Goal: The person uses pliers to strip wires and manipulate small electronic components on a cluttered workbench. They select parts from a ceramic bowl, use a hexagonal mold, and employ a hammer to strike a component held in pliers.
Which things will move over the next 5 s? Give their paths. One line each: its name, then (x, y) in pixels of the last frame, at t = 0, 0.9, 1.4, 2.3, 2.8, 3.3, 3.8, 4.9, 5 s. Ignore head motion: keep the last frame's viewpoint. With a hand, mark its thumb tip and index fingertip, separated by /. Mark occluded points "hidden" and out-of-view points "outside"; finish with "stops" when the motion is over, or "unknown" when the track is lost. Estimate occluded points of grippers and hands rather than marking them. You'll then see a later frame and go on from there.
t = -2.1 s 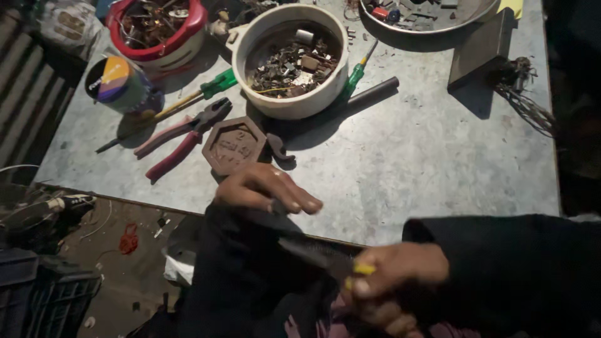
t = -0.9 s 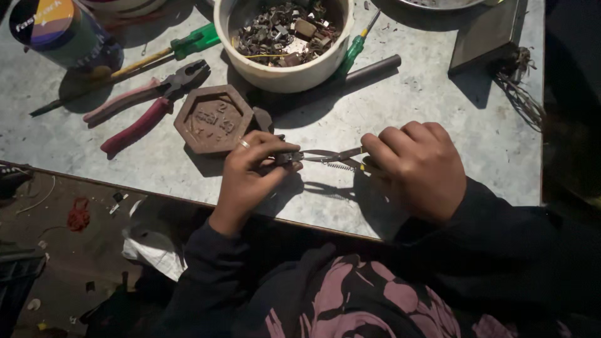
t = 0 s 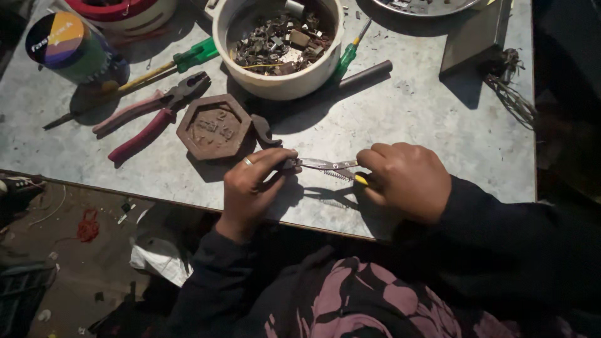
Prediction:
spring pliers with yellow and red handles: (353, 171) (353, 157) (348, 166) (352, 171) (352, 168) (353, 171) (363, 149) (371, 175) (368, 176)
small black and silver electronic component: (289, 163) (278, 158) (280, 168) (296, 176) (295, 168) (296, 169) (284, 155) (301, 156) (299, 156)
left hand: (286, 172)/(290, 150) (280, 167)/(282, 142) (278, 171)/(286, 152) (289, 177)/(309, 172) (304, 179)/(310, 160) (310, 179)/(310, 156) (277, 158)/(291, 136) (300, 168)/(297, 146) (300, 168)/(294, 146)
right hand: (368, 189)/(367, 167) (371, 166)/(362, 141) (364, 166)/(353, 144) (368, 168)/(359, 149) (369, 164)/(367, 153) (365, 186)/(357, 163) (361, 166)/(365, 138) (370, 202)/(360, 184) (369, 204)/(362, 188)

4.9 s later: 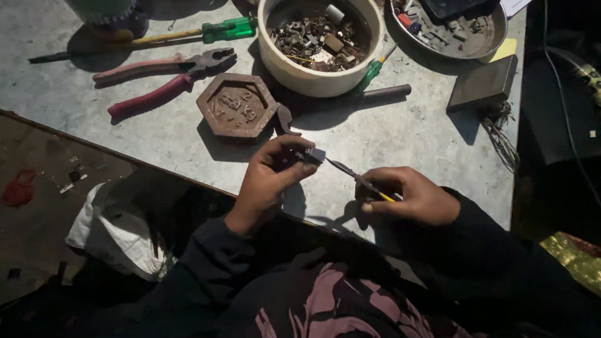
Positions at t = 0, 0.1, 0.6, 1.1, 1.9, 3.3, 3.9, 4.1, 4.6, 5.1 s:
spring pliers with yellow and red handles: (370, 187) (368, 187) (368, 191) (368, 182) (364, 195) (364, 171) (364, 187) (367, 177) (373, 170) (354, 186)
small black and silver electronic component: (311, 156) (310, 155) (316, 162) (313, 157) (313, 168) (312, 167) (314, 172) (317, 172) (308, 168) (312, 177)
left hand: (309, 167)/(309, 145) (308, 167)/(306, 145) (316, 176)/(316, 158) (319, 171)/(310, 155) (314, 179)/(324, 155) (317, 182)/(321, 166) (317, 185)/(326, 167) (319, 185)/(324, 166) (309, 179)/(316, 159) (306, 188)/(314, 169)
right hand: (366, 212)/(357, 194) (366, 214)/(358, 198) (365, 215)/(355, 195) (369, 194)/(367, 177) (360, 217)/(359, 208) (370, 175)/(374, 155) (367, 209)/(361, 197) (368, 193)/(366, 177) (374, 187)/(377, 157) (358, 195)/(358, 169)

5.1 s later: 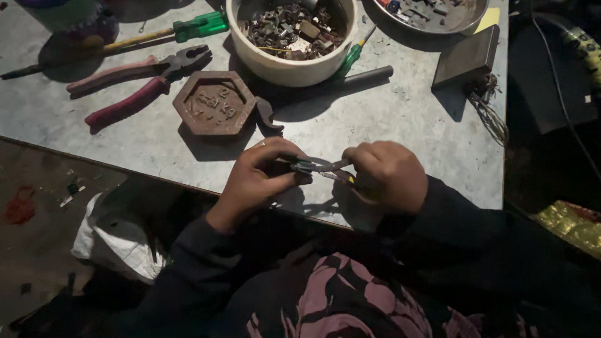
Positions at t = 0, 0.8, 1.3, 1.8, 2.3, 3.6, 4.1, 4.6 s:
small black and silver electronic component: (300, 166) (300, 153) (301, 151) (304, 154) (292, 146) (299, 161) (297, 156) (278, 146)
left hand: (295, 178)/(302, 158) (308, 168)/(309, 146) (305, 162)/(311, 145) (308, 163)/(314, 145) (290, 158)/(293, 139) (295, 173)/(291, 155) (298, 167)/(293, 152) (279, 153)/(277, 138)
right hand: (349, 180)/(346, 155) (355, 170)/(360, 160) (346, 185)/(349, 165) (351, 169)/(356, 158) (354, 183)/(354, 153) (346, 187)/(352, 168) (338, 185)/(343, 166) (344, 179)/(346, 150)

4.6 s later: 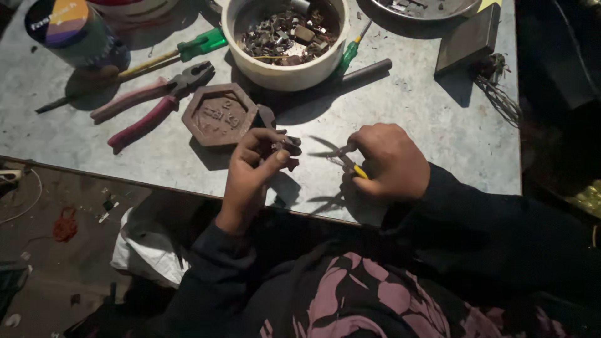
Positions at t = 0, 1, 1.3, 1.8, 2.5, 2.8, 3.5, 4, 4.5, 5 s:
spring pliers with yellow and red handles: (350, 160) (348, 158) (350, 157) (351, 157) (351, 167) (355, 161) (360, 154) (355, 164) (353, 150) (345, 147)
small black and silver electronic component: (284, 147) (281, 147) (282, 148) (295, 156) (302, 161) (302, 162) (303, 153) (306, 154) (303, 138) (305, 131)
left hand: (285, 154)/(283, 140) (277, 154)/(277, 138) (281, 159)/(281, 144) (290, 159)/(297, 153) (306, 172)/(304, 161) (309, 173)/(304, 154) (308, 163)/(306, 159) (309, 164)/(305, 158) (310, 147)/(311, 140) (311, 139)/(315, 125)
right hand: (354, 174)/(352, 146) (354, 175)/(355, 144) (355, 170)/(355, 140) (359, 167)/(361, 139) (355, 180)/(356, 162) (363, 178)/(366, 149) (369, 156)/(369, 139) (365, 179)/(364, 160) (364, 164)/(366, 157) (338, 167)/(360, 143)

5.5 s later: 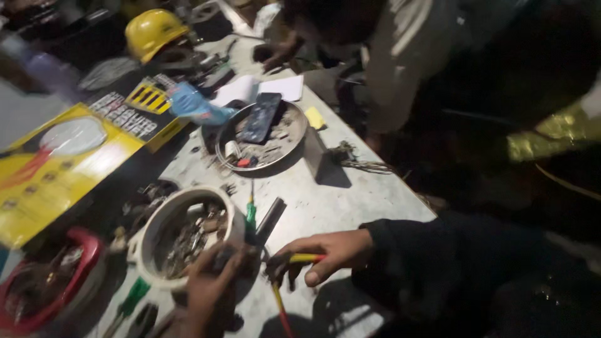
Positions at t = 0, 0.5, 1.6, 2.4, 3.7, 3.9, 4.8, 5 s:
spring pliers with yellow and red handles: (285, 272) (295, 299) (287, 274) (280, 258) (276, 268) (281, 258) (273, 265) (286, 253)
small black and silver electronic component: (224, 258) (248, 314) (261, 244) (253, 239) (242, 234) (235, 234) (230, 247) (198, 245)
left hand: (238, 256)/(231, 245) (246, 315)/(247, 306) (258, 254)/(278, 247) (262, 242)/(267, 240) (249, 239)/(245, 227) (245, 240)/(242, 228) (234, 251)/(224, 237) (209, 250)/(195, 240)
right hand: (308, 281)/(270, 270) (326, 317)/outside (327, 297)/(321, 309) (324, 253)/(314, 239) (300, 240)/(289, 226) (299, 241)/(288, 224) (307, 254)/(295, 226) (321, 252)/(309, 219)

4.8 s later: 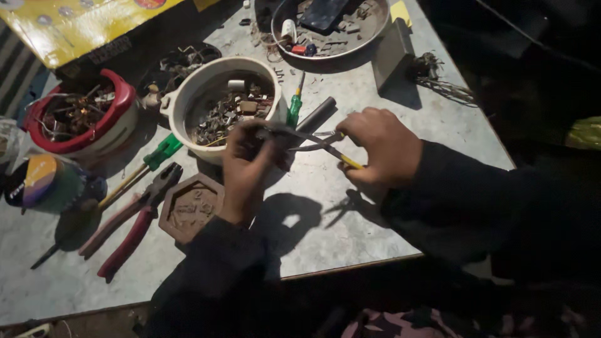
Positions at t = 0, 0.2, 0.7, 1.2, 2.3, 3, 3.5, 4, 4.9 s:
spring pliers with yellow and red handles: (334, 146) (343, 148) (348, 144) (345, 170) stops
small black and silver electronic component: (267, 132) (235, 119) (223, 129) (207, 188) (199, 192) (196, 186) (171, 170) (190, 172) (227, 174)
claw hammer with dark handle: (297, 133) (297, 133) (297, 133) (297, 133) (272, 167) (267, 170) (294, 147) (307, 161) (322, 186)
left hand: (271, 138)/(263, 120) (246, 127)/(233, 112) (234, 140)/(217, 121) (211, 195)/(199, 179) (256, 195)/(152, 166) (244, 193)/(155, 162) (180, 176)/(167, 158) (196, 137)/(183, 137) (228, 183)/(219, 168)
right hand: (346, 167)/(342, 133) (358, 171)/(355, 134) (336, 152)/(326, 138) (299, 161)/(288, 138) (280, 183)/(241, 156) (279, 189)/(245, 160) (297, 168)/(270, 138) (314, 176)/(283, 153) (286, 198)/(268, 160)

